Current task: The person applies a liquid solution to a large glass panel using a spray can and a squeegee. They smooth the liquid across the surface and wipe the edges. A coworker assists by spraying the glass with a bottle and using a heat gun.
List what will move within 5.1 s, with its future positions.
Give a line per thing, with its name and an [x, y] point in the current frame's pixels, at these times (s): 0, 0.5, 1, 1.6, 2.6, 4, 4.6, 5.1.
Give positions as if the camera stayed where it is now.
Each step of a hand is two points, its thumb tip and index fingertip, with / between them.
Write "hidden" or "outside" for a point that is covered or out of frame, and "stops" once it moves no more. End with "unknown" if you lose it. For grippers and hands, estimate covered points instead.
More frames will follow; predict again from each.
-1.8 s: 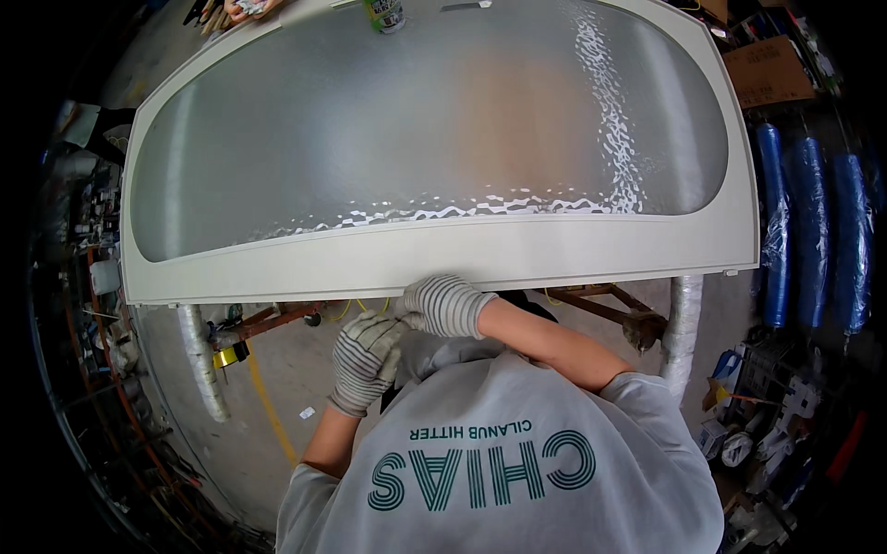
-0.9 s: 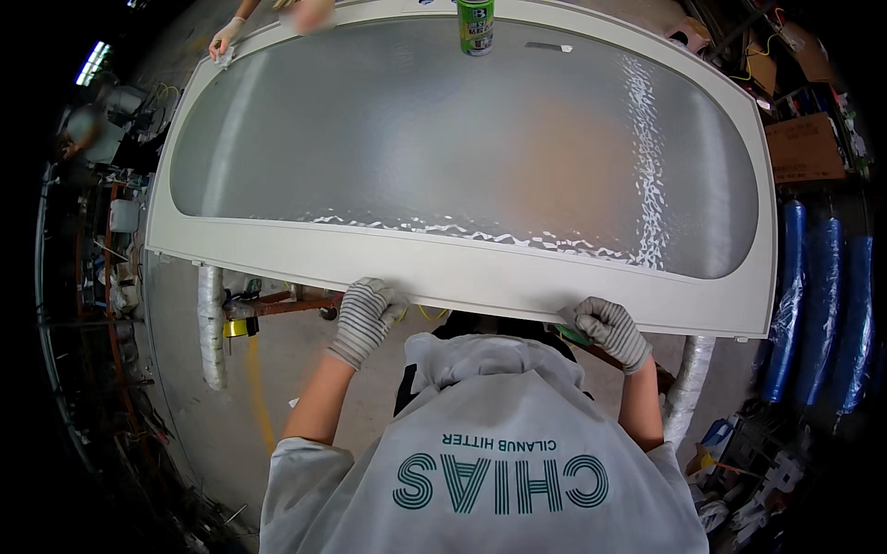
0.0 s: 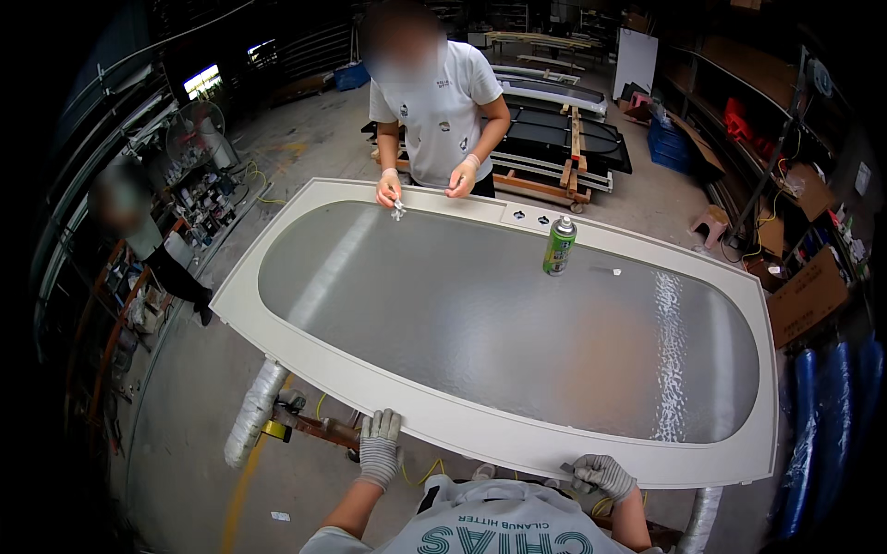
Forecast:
small metal scraper blade with green strip: [570, 470] [581, 441] [574, 438] [567, 433] [591, 433] [495, 429] [488, 431] [436, 407]
left hand: [401, 451]/[398, 416] [405, 455]/[400, 421] [408, 448]/[394, 414] [412, 451]/[406, 413] [460, 473]/[459, 441] [404, 456]/[414, 429] [408, 448]/[411, 425] [349, 372]/[324, 356]
right hand: [577, 472]/[575, 475] [579, 449]/[584, 452] [570, 444]/[578, 446] [570, 440]/[575, 442] [590, 440]/[592, 445] [490, 437]/[492, 443] [485, 439]/[486, 445] [433, 415]/[438, 421]

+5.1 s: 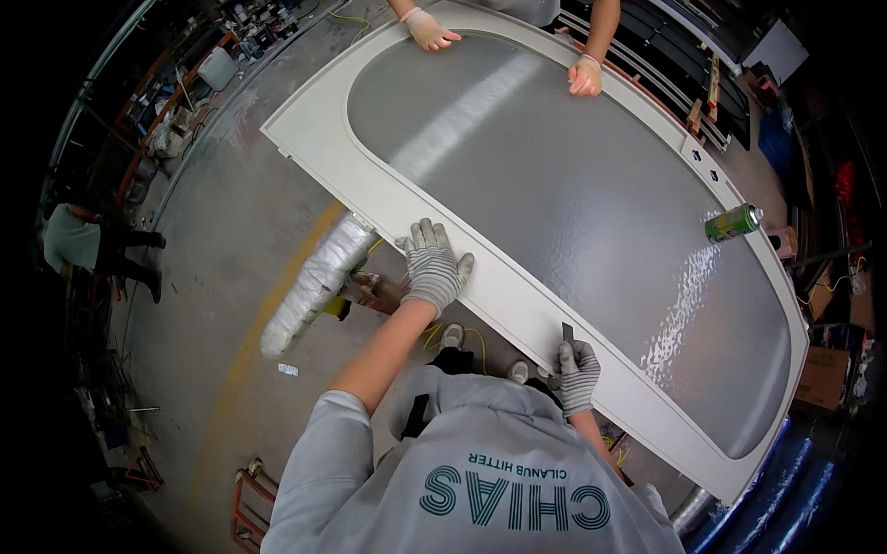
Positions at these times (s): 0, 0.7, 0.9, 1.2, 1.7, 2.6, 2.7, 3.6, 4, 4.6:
small metal scraper blade with green strip: [568, 335] [552, 317] [533, 309] [530, 312] [597, 321] [620, 382] [620, 381] [652, 328] [659, 213] [662, 155]
left hand: [466, 256]/[434, 225] [461, 271]/[460, 266] [459, 250]/[458, 238] [452, 246]/[449, 229] [530, 302]/[526, 307] [546, 317]/[552, 305] [555, 323]/[559, 311] [547, 230]/[549, 202] [562, 209]/[563, 171] [563, 215]/[563, 175]
right hand: [564, 345]/[563, 350] [546, 324]/[547, 330] [528, 319]/[532, 323] [525, 323]/[532, 324] [588, 324]/[580, 325] [617, 391]/[619, 388] [615, 391]/[617, 388] [648, 334]/[652, 326] [662, 217]/[660, 218] [664, 161]/[664, 162]

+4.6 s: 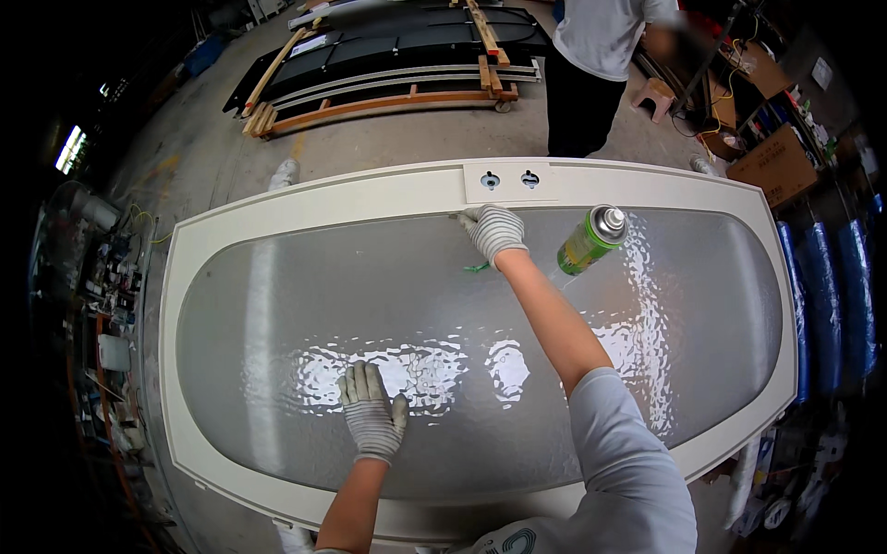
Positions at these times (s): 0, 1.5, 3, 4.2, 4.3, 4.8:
small metal scraper blade with green strip: [457, 215] [485, 218] [476, 219] [462, 223] [482, 218] [499, 217]
right hand: [463, 222]/[467, 216] [489, 223]/[491, 221] [482, 227]/[486, 225] [484, 230]/[483, 222] [497, 229]/[494, 221] [504, 229]/[501, 221]

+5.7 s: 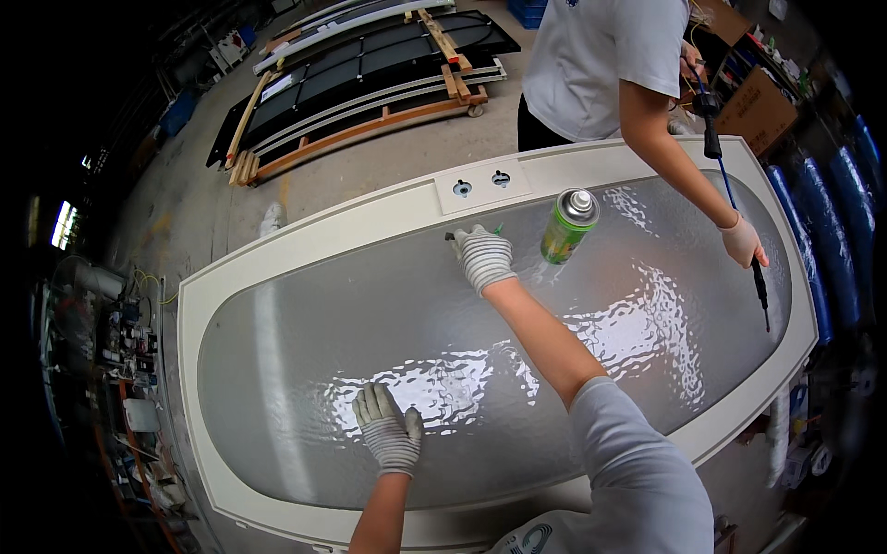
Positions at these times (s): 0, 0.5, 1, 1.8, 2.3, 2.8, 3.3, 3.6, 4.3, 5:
small metal scraper blade with green strip: [452, 237] [445, 229] [440, 234] [476, 224] [466, 244] [433, 227] [400, 235] [445, 242] [410, 289] [550, 368]
right hand: [461, 240]/[466, 237] [459, 236]/[461, 231] [452, 244]/[452, 235] [482, 234]/[485, 234] [472, 258]/[476, 253] [446, 239]/[458, 228] [412, 250]/[417, 248] [450, 258]/[458, 252] [418, 298]/[412, 309] [548, 382]/[550, 381]

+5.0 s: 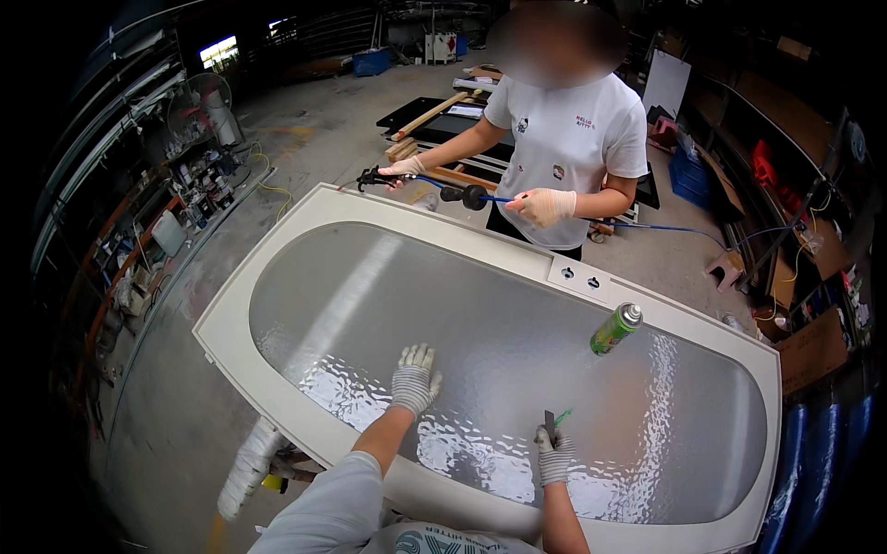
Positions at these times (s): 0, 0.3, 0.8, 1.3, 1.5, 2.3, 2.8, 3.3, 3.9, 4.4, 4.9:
left hand: [439, 376]/[431, 350] [435, 391]/[427, 366] [431, 397]/[420, 364] [429, 387]/[417, 356] [428, 386]/[415, 356] [426, 383]/[410, 353] [420, 380]/[407, 350] [424, 384]/[408, 352] [424, 380]/[408, 348] [437, 406]/[424, 372] [443, 404]/[438, 370]

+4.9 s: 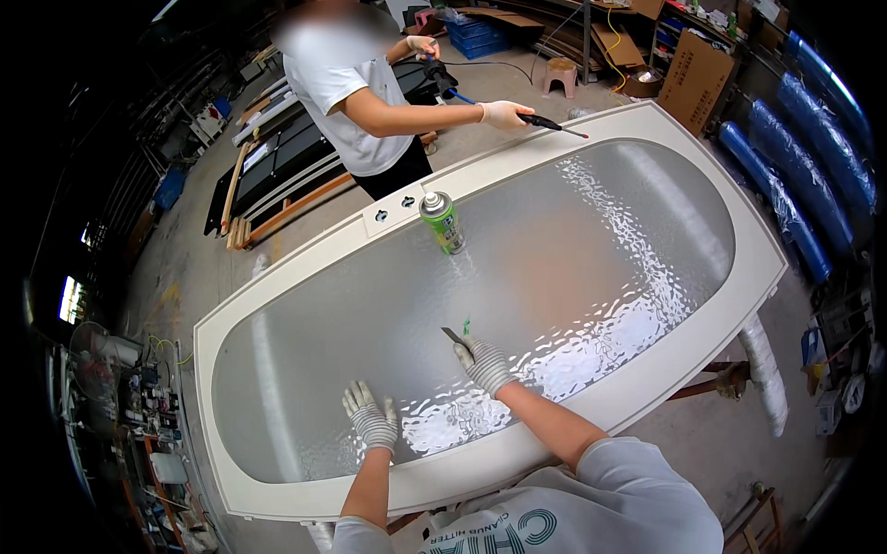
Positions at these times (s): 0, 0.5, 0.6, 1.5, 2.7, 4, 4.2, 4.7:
small metal scraper blade with green strip: [453, 337] [427, 287] [415, 285] [375, 258] [415, 232] [421, 233] [398, 244] [400, 241]
left hand: [388, 401]/[359, 382] [375, 379]/[347, 361] stops
right hand: [457, 347]/[462, 349] [428, 296]/[431, 305] [417, 292]/[421, 296] [379, 265]/[390, 252] [415, 242]/[426, 233] [417, 238]/[425, 237] [403, 247]/[413, 241] [401, 249]/[415, 238]

